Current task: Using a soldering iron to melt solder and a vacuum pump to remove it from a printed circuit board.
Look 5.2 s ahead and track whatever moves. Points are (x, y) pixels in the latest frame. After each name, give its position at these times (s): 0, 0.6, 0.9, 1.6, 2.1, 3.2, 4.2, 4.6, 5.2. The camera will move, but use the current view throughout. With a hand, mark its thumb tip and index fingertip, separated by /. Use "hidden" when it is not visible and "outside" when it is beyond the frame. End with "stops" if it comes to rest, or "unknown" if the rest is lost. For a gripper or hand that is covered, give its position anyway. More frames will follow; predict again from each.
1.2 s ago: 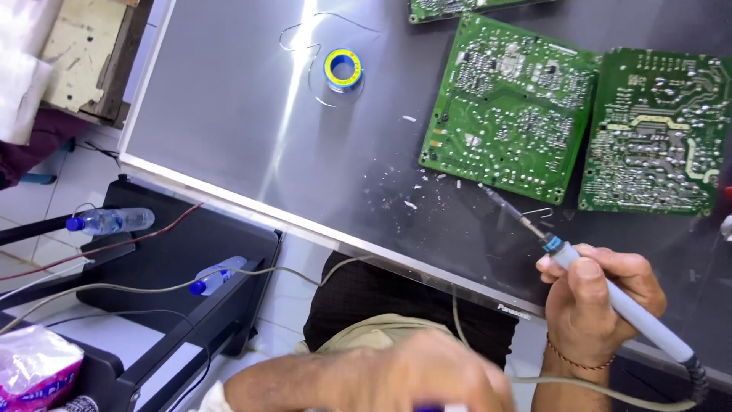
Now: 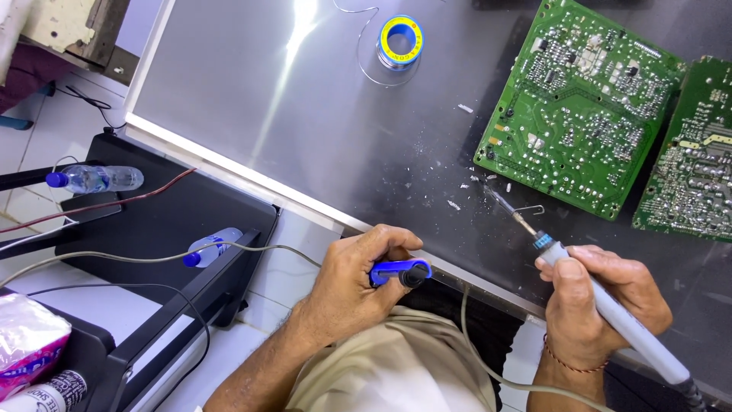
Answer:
grey-blue soldering iron: (584, 284) (581, 279) (578, 275) (646, 314) (660, 306) (651, 300) (646, 296) (650, 291) (645, 295)
blue desoldering pump: (395, 272) (394, 269) (395, 269) (392, 269) (448, 225) (504, 83) (498, 84) stops
left hand: (421, 268)/(417, 249) (423, 265)/(416, 248) (420, 263)/(416, 248) (426, 262)/(419, 251) (463, 225)/(453, 204) (528, 102)/(496, 75) (523, 107)/(490, 78) stops
right hand: (570, 256)/(577, 259) (556, 247)/(570, 249) (552, 245)/(568, 246) (639, 287)/(643, 284) (659, 282)/(659, 278) (643, 272)/(647, 271) (634, 267)/(636, 266) (645, 267)/(640, 262) (636, 268)/(636, 264)

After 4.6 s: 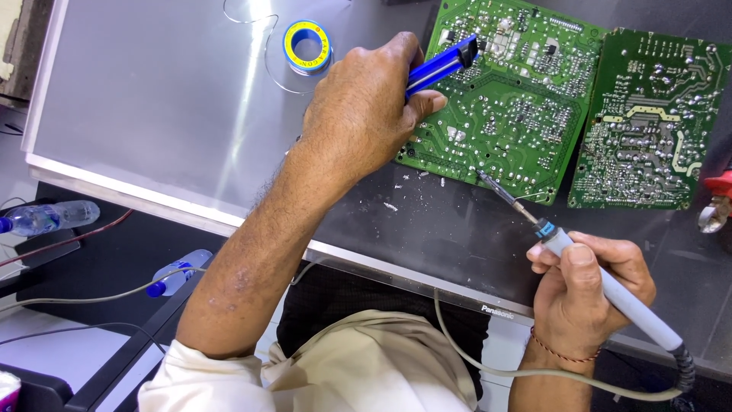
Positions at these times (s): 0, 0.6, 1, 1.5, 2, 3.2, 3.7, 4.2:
grey-blue soldering iron: (586, 269) (582, 274) (586, 273) (596, 261) (599, 260) (560, 292) (576, 284) (574, 285)
right hand: (577, 246)/(576, 240) (569, 249)/(573, 243) (576, 248)/(574, 245) (587, 238)/(588, 247) (594, 236)/(594, 246) (544, 264)/(562, 266) (568, 255)/(576, 255) (565, 256)/(574, 262)

